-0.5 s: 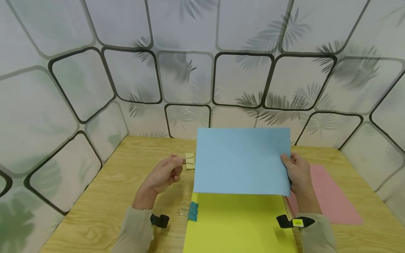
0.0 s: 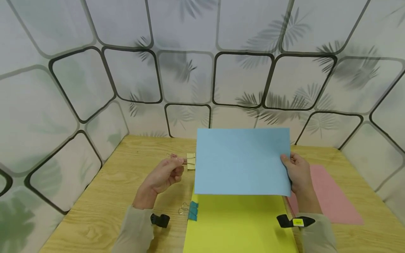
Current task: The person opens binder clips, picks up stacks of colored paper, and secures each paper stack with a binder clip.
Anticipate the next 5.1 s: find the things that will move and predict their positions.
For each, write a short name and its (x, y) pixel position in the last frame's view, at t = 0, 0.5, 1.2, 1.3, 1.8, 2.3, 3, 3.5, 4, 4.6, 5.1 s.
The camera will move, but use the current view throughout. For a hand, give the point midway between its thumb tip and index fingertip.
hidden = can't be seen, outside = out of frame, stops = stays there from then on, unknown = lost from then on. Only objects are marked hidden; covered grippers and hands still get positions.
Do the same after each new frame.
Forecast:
blue paper stack: (243, 161) (242, 163) (240, 164) (240, 164) (238, 165) (237, 164) (236, 164) (235, 164) (238, 160) (240, 152) (240, 148)
yellow binder clip: (191, 162) (192, 162) (193, 163) (193, 163) (194, 164) (193, 163) (192, 162) (189, 160) (191, 159) (194, 148) (196, 145)
left hand: (185, 162) (185, 162) (187, 164) (187, 164) (187, 165) (187, 163) (186, 162) (185, 157) (188, 157) (194, 146) (197, 144)

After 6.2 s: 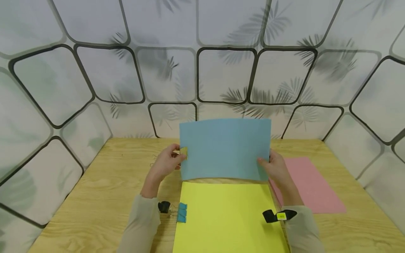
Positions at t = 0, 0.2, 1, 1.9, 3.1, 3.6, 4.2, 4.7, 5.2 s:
blue paper stack: (225, 150) (225, 151) (224, 156) stops
yellow binder clip: (184, 151) (184, 152) (183, 155) (185, 159) stops
left hand: (184, 153) (185, 153) (185, 154) (182, 157) (186, 163) stops
right hand: (259, 152) (259, 153) (261, 163) (257, 166) (254, 165) (256, 171) (257, 171) (257, 170) (259, 165)

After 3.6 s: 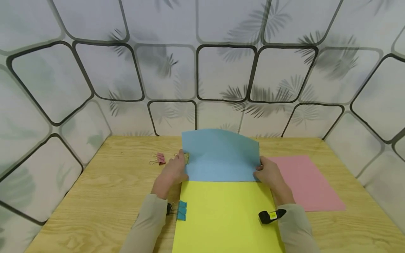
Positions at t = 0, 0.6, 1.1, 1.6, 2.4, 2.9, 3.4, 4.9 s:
left hand: (184, 162) (184, 162) (186, 163) (186, 162) (191, 164) stops
right hand: (255, 169) (256, 169) (256, 168) (259, 163) (258, 161) (254, 167) (254, 169) (253, 171)

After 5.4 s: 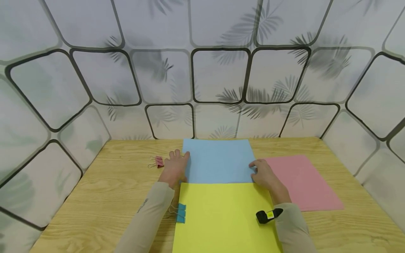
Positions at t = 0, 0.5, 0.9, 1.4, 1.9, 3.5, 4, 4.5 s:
left hand: (189, 166) (184, 164) (171, 169) (169, 166) (173, 161) (169, 161) stops
right hand: (251, 171) (249, 172) (248, 173) (246, 171) (250, 162) (266, 172) (268, 171) unknown

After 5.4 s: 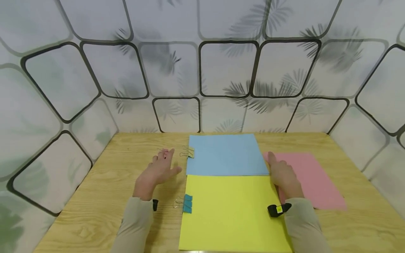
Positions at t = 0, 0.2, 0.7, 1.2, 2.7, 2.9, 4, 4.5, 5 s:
right hand: (269, 158) (269, 158) (271, 161) (280, 168) (278, 169) (280, 168) (281, 171) (281, 172) (278, 174)

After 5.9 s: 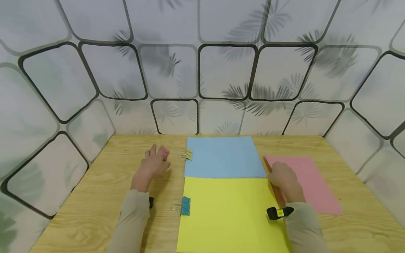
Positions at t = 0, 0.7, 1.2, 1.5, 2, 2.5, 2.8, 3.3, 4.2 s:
pink binder clip: (164, 153) (165, 159) (165, 160) (166, 162) (162, 154) (162, 142) (160, 141) (157, 143) (155, 142)
left hand: (167, 155) (160, 157) (158, 159) (158, 161) (153, 153) (153, 146) stops
right hand: (272, 175) (273, 174) (273, 176) (271, 176) (278, 177) (276, 175) (277, 174) (281, 173) (292, 174)

